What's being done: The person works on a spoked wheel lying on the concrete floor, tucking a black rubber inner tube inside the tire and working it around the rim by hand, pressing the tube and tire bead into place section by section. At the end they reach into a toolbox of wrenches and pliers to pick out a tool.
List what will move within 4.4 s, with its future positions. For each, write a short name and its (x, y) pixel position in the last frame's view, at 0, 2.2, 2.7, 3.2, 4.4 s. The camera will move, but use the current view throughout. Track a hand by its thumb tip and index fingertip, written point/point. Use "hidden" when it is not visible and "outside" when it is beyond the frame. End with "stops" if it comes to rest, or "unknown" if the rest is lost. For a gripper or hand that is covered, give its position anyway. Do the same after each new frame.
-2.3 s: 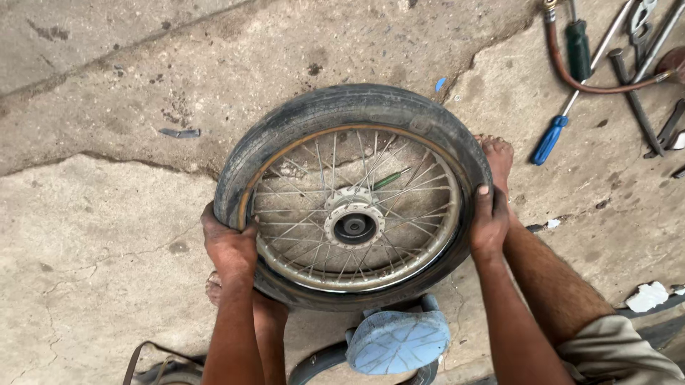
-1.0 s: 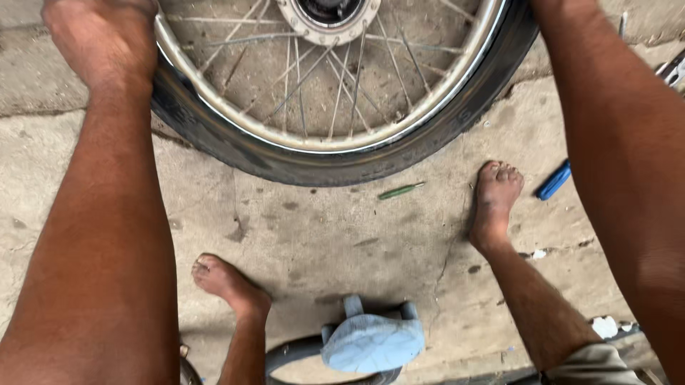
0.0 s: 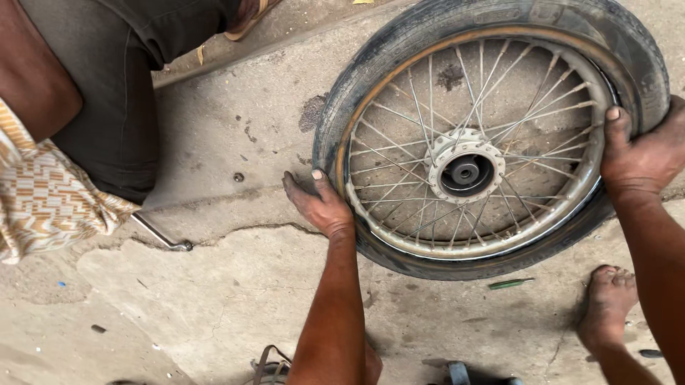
spoked wheel with black tire: (476, 150) (456, 157) (444, 152) (447, 143) (409, 96)
right hand: (610, 126)/(658, 108) (560, 114)/(632, 103) (559, 109)/(624, 102) (682, 88)/(677, 74) (587, 294)/(613, 310)

